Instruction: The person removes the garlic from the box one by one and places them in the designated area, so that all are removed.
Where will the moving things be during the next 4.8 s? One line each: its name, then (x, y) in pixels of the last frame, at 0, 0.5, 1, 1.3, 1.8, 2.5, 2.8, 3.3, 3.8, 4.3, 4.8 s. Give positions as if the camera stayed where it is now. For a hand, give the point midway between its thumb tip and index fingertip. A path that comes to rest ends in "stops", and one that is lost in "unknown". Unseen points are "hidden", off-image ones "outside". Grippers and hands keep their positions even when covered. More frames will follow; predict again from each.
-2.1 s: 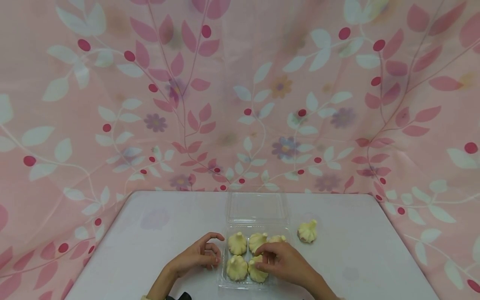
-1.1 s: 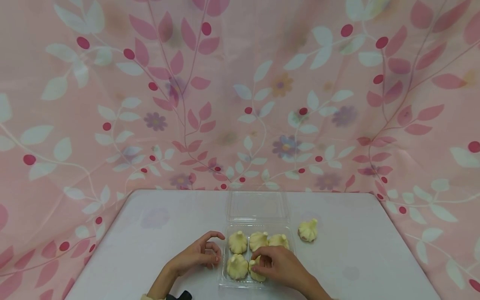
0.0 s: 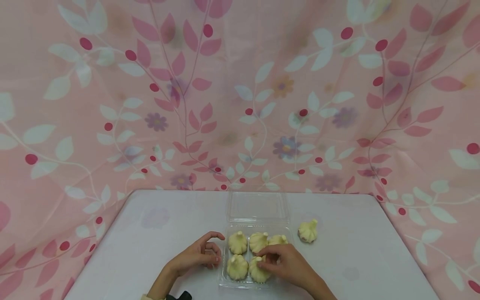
garlic bulb: (259, 269) (264, 264) (268, 258) (273, 253) (282, 246) (296, 238) (302, 237) (312, 233) (319, 232) (324, 232) (326, 232)
right hand: (256, 264) (262, 257) (269, 251) (274, 247) (285, 240) (301, 232) (305, 230) (316, 227) (324, 226) (329, 225) (331, 225)

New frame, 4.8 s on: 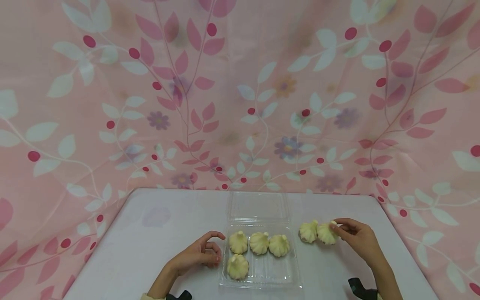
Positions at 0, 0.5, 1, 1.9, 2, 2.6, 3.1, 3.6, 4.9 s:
right hand: (332, 225) (332, 225) (330, 226) (328, 224) (328, 224) (324, 224) (314, 226) (304, 229) (271, 245)

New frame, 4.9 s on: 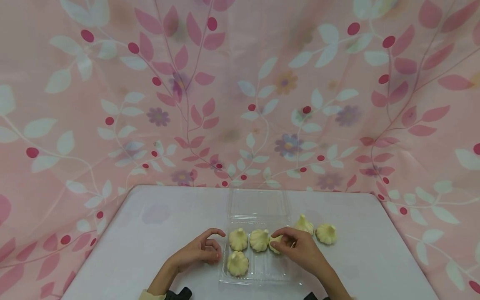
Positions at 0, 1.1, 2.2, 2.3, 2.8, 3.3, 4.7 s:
right hand: (271, 243) (252, 255) (241, 259) (240, 259) (237, 260) (233, 262) (232, 265)

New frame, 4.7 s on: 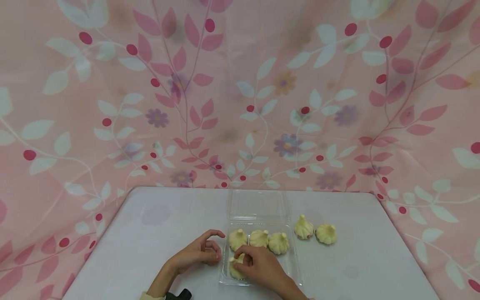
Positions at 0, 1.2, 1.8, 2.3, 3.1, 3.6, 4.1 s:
garlic bulb: (239, 266) (245, 260) (255, 254) (264, 246) (278, 241) (290, 235) (300, 230)
right hand: (232, 266) (243, 257) (254, 251) (265, 243) (280, 237) (293, 231) (304, 226)

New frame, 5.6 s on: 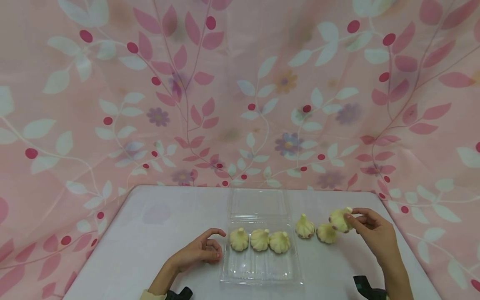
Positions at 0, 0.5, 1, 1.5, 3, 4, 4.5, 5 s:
garlic bulb: (341, 220) (349, 221) (351, 225) (351, 229) (347, 235) stops
right hand: (350, 215) (358, 215) (358, 219) (358, 224) (351, 228) (350, 223) (340, 222) (328, 224)

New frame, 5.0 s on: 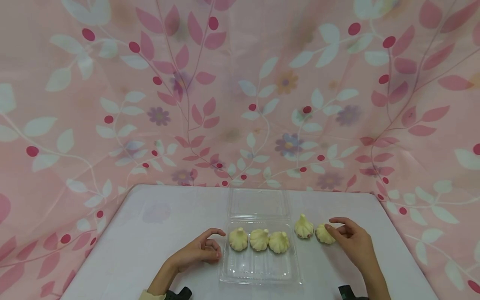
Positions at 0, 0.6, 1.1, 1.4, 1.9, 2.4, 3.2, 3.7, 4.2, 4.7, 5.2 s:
right hand: (327, 224) (314, 225) (300, 227) (295, 229) (290, 232) (285, 235) (282, 239) (282, 239) (282, 239) (284, 238) (288, 235)

